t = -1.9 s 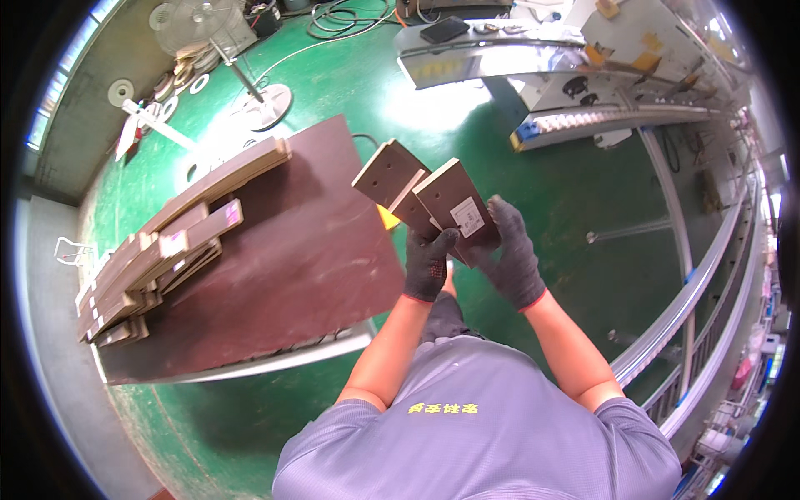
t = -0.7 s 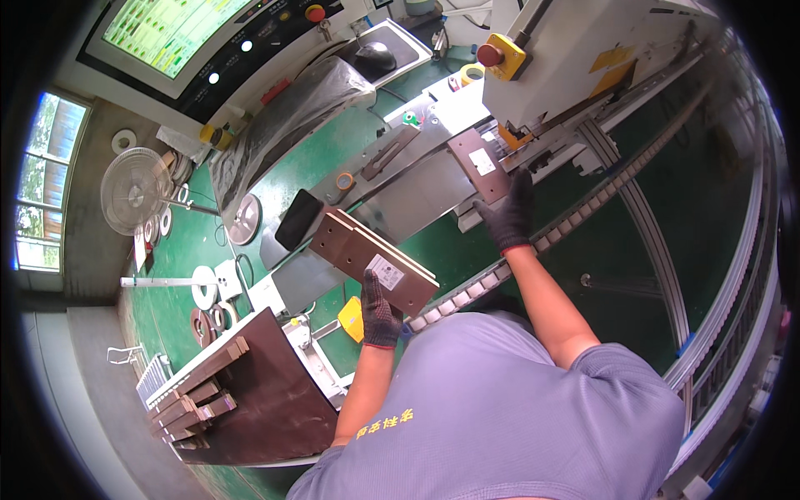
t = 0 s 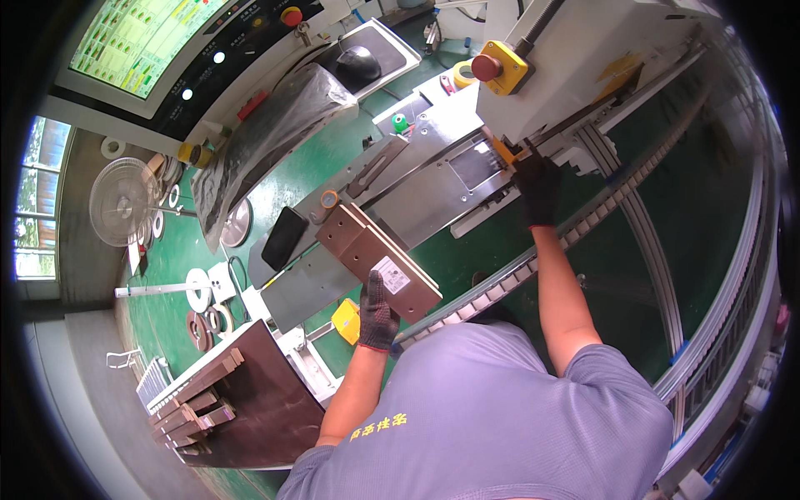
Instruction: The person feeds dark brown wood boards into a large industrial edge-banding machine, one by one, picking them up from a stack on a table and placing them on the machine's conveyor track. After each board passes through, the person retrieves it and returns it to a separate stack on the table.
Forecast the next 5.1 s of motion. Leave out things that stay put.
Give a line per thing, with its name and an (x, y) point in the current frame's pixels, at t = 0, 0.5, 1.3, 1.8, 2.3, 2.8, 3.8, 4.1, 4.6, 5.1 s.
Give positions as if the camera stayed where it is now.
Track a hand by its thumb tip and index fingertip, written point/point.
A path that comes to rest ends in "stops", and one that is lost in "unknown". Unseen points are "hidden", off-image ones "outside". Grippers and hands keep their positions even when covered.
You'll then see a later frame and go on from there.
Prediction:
short brown board with white label: (526, 157) (575, 138) hidden hidden hidden hidden hidden hidden hidden hidden
short brown board with white label: (381, 265) (399, 264) (465, 185) (466, 179) (530, 161) (574, 136) hidden hidden hidden hidden
short brown board with white label: hidden hidden (370, 312) (377, 287) (404, 249) (403, 252) (395, 271) (418, 232) (537, 140) (622, 165)
short brown board with white label: hidden hidden hidden hidden hidden hidden (404, 257) (407, 252) (423, 239) (425, 232)
left hand: (372, 273)/(384, 264) (388, 268)/(404, 258) (405, 274)/(405, 263) (405, 273)/(407, 263) (415, 269)/(416, 259) (388, 260)/(409, 246) (402, 271)/(409, 259) (403, 267)/(410, 257) (423, 254)/(426, 250) (425, 244)/(431, 241)
right hand: (516, 173)/(524, 164) (549, 161)/(580, 142) (471, 224)/(492, 189) (468, 209)/(500, 183) (518, 174)/(535, 158) (546, 158)/(574, 138) (479, 207)/(501, 183) (491, 199)/(509, 179) (536, 167)/(550, 150) (531, 179)/(558, 151)

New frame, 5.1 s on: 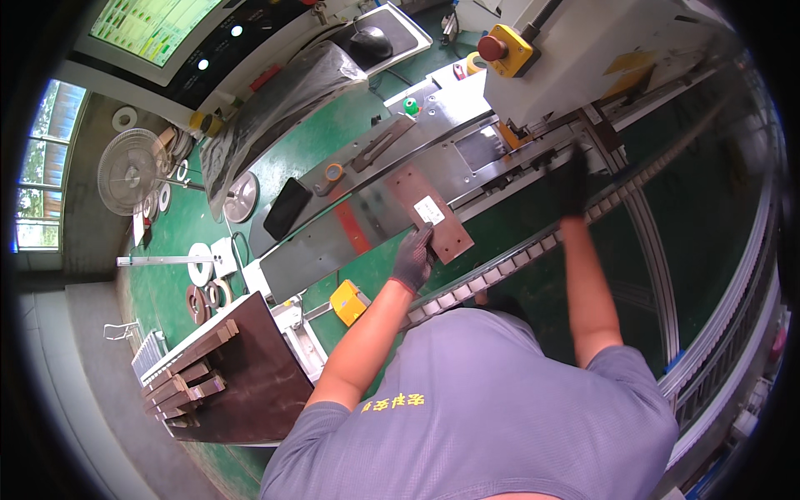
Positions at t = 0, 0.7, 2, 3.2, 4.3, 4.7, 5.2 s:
short brown board with white label: (429, 212) (479, 170) hidden hidden hidden hidden hidden
narrow brown board with white label: hidden hidden hidden (214, 382) (281, 377) (270, 370) (442, 239)
brown board with round sticker: hidden hidden hidden hidden hidden (290, 343) (380, 292)
left hand: (427, 225)/(434, 222) (401, 285)/(402, 276) (391, 302)/(388, 300) (241, 373)/(230, 388) (323, 357)/(337, 356) (314, 344)/(321, 327) (360, 292)/(373, 279)
right hand: (538, 170)/(567, 145) (478, 209)/(497, 180) (589, 130)/(591, 116) (284, 348)/(278, 341) (324, 355)/(324, 335) (339, 357)/(322, 322) (475, 245)/(493, 215)

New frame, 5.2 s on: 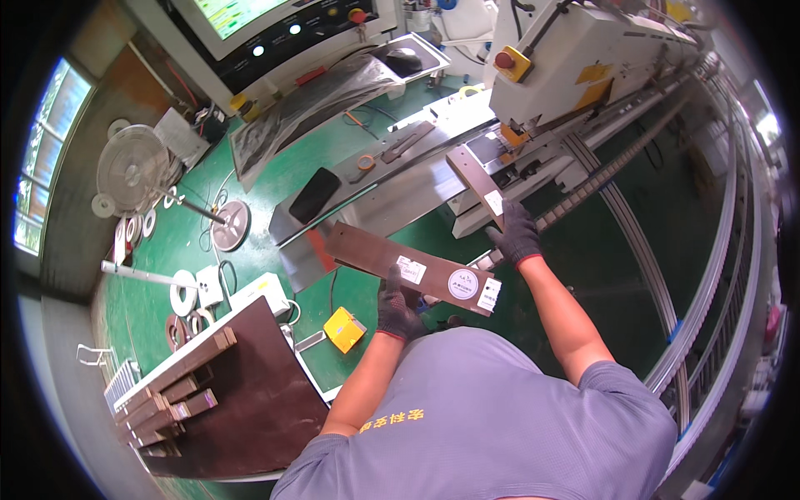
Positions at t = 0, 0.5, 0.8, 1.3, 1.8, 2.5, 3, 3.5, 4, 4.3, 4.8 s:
narrow brown board with white label: (484, 190) (484, 164) (509, 141) (557, 132) (680, 82) stops
brown board with round sticker: (412, 269) (381, 191) (424, 152) (469, 143) (473, 152) (501, 157) (505, 146) (546, 142) (637, 108) stops
brown board with purple sticker: hidden hidden hidden hidden hidden (437, 248) (447, 242) (458, 236) (459, 229) (455, 221) (482, 191)
left hand: (395, 266)/(403, 259) (385, 250)/(395, 245) (401, 240)/(408, 236) (424, 237)/(429, 235) (421, 226)/(430, 226) (420, 243)/(425, 241) (434, 237)/(437, 238) (445, 229)/(449, 233) (442, 227)/(449, 231) (440, 226)/(446, 227) (475, 211)/(464, 192)
right hand: (492, 228)/(505, 200) (496, 193)/(509, 174) (518, 180)/(527, 160) (555, 160)/(563, 146) (459, 253)/(457, 214) (496, 205)/(507, 180) (502, 199)/(514, 174) (540, 174)/(549, 156) (515, 189)/(516, 170) (467, 245)/(468, 213) (479, 220)/(489, 192)

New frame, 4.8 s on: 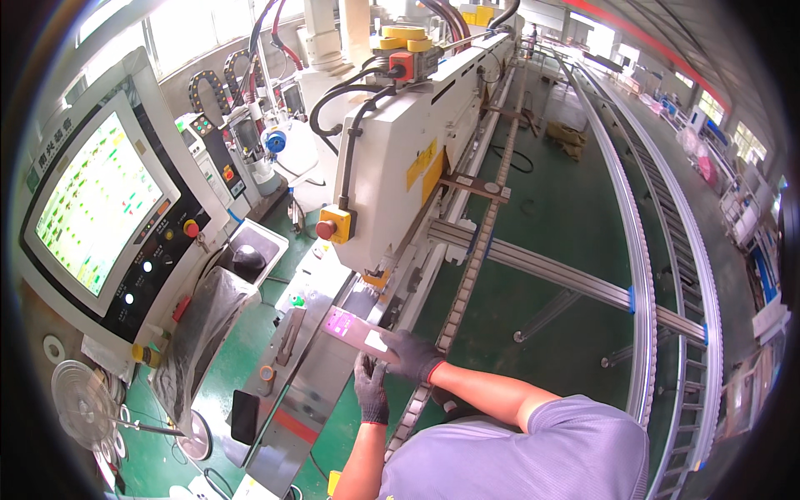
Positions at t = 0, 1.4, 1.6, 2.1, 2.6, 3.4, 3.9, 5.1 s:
brown board with purple sticker: (379, 340) (396, 299) (404, 289) (430, 242) hidden hidden hidden hidden
left hand: (382, 364)/(364, 350) (422, 327)/(408, 312) (429, 315)/(416, 301) (446, 256)/(440, 251) (403, 438)/(383, 437) outside unknown
right hand: (391, 365)/(386, 335) (419, 324)/(411, 294) (424, 312)/(417, 284) (444, 258)/(436, 238) (419, 324)/(409, 307) outside outside outside

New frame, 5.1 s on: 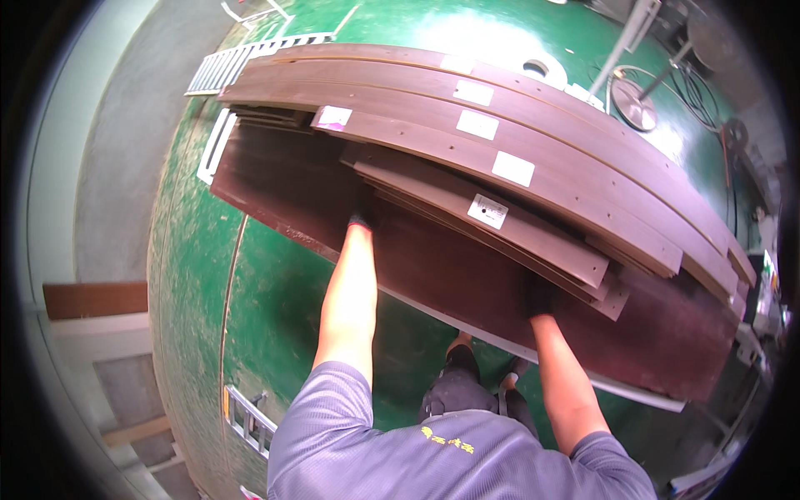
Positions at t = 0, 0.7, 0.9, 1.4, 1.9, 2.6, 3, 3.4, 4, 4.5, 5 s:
stack of long brown boards: (481, 235) (610, 324) (658, 332) (714, 332) (703, 334) stops
stack of medium brown boards: (272, 117) hidden hidden hidden hidden (255, 132) (272, 121) (268, 172) (479, 302) (648, 370) (692, 374)
medium brown board with white label: hidden hidden hidden hidden hidden hidden hidden (293, 171) (483, 269) (646, 345) (675, 340)
long brown board with white label: (485, 210) (630, 325) (676, 336) (729, 330) (717, 333) stops
left hand: (377, 195)/(370, 183) (499, 292)/(511, 278) (557, 302)/(564, 289) (656, 292)/(653, 286) (444, 266)/(443, 254) (232, 110)/(232, 119) (256, 103)/(260, 105) (250, 158)/(261, 159) (415, 246)/(417, 247) (617, 337)/(602, 331) (647, 337)/(644, 327)
right hand: (531, 270)/(539, 259) (616, 339)/(622, 337) (661, 354)/(660, 336) (706, 330)/(699, 316) (542, 306)/(537, 299) (342, 122)/(346, 104) (346, 126)/(348, 107) (334, 203)/(353, 200) (551, 316)/(553, 328) (623, 381)/(621, 378) (528, 472)/(535, 464)

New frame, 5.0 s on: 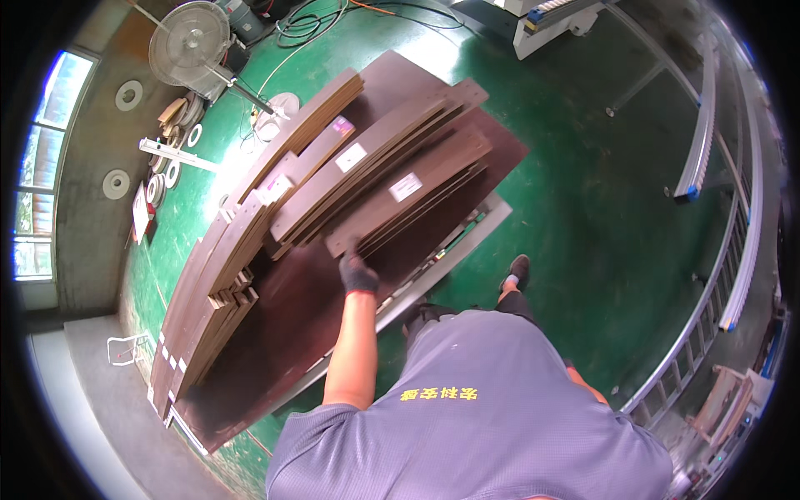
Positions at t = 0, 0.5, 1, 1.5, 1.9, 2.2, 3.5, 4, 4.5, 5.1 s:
medium brown board with white label: (406, 187) (517, 90) outside outside outside outside hidden hidden hidden outside
long brown board with white label: (354, 156) (354, 156) (354, 156) (354, 156) (354, 156) (354, 156) (341, 205) (382, 127) outside outside
left hand: (358, 249)/(357, 243) (348, 197)/(345, 193) outside outside outside outside (390, 185)/(390, 229) (447, 102)/(436, 122) outside outside
right hand: (549, 365)/(550, 350) (597, 131)/(597, 93) (571, 19)/outside outside outside outside outside (493, 19)/(456, 2) (544, 6)/outside outside

